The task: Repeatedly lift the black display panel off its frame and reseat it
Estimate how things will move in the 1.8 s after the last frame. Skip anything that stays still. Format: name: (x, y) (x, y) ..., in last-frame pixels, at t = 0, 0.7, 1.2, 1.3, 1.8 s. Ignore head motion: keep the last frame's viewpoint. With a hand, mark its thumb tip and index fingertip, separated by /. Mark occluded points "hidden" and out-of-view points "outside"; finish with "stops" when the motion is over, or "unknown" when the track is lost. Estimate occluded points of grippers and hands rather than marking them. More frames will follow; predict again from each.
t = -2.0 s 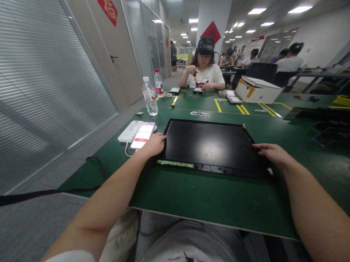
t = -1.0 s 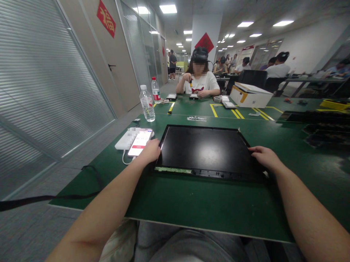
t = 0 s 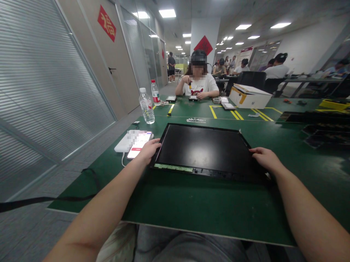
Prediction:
left hand: (165, 144)/(164, 138) (170, 147)/(165, 139) (171, 149)/(169, 139) (171, 148)/(169, 138) (171, 144)/(171, 133)

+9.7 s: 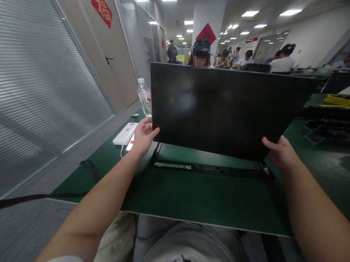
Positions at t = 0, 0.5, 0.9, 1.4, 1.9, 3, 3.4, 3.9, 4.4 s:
black display panel: (220, 111) (215, 129) (213, 135) (211, 135) stops
left hand: (161, 130)/(152, 120) (168, 138)/(161, 131) (171, 141)/(164, 132) (170, 140)/(165, 129) (169, 141)/(165, 131) stops
right hand: (256, 140)/(260, 132) (254, 142)/(255, 135) (251, 145)/(252, 139) (249, 145)/(250, 139) stops

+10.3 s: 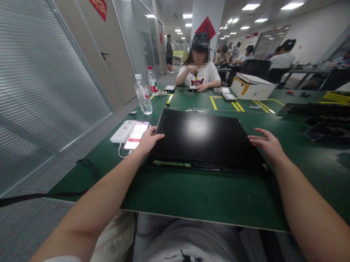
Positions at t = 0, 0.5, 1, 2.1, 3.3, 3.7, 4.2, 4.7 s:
black display panel: (203, 135) (203, 137) (204, 139) (204, 142) stops
left hand: (165, 136)/(163, 130) (163, 137)/(163, 131) (167, 138)/(166, 132) (166, 140)/(165, 136) stops
right hand: (248, 141)/(253, 131) (248, 138)/(254, 128) (245, 138)/(251, 128) (245, 140)/(249, 129) (252, 138)/(254, 130) (255, 138)/(257, 131) (252, 139)/(253, 130) unknown

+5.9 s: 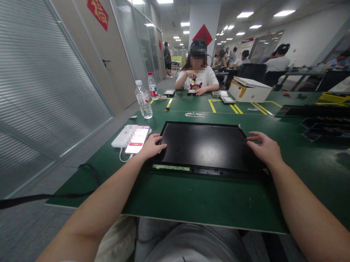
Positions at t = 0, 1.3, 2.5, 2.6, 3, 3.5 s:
left hand: (166, 145)/(164, 139) (164, 144)/(164, 141) (166, 147)/(165, 139) (166, 147)/(166, 139) (171, 151)/(171, 142) (172, 150)/(170, 142)
right hand: (248, 142)/(248, 135) (249, 142)/(248, 135) (242, 149)/(242, 137) (241, 156)/(241, 139) (246, 171)/(239, 144) (245, 169)/(239, 142)

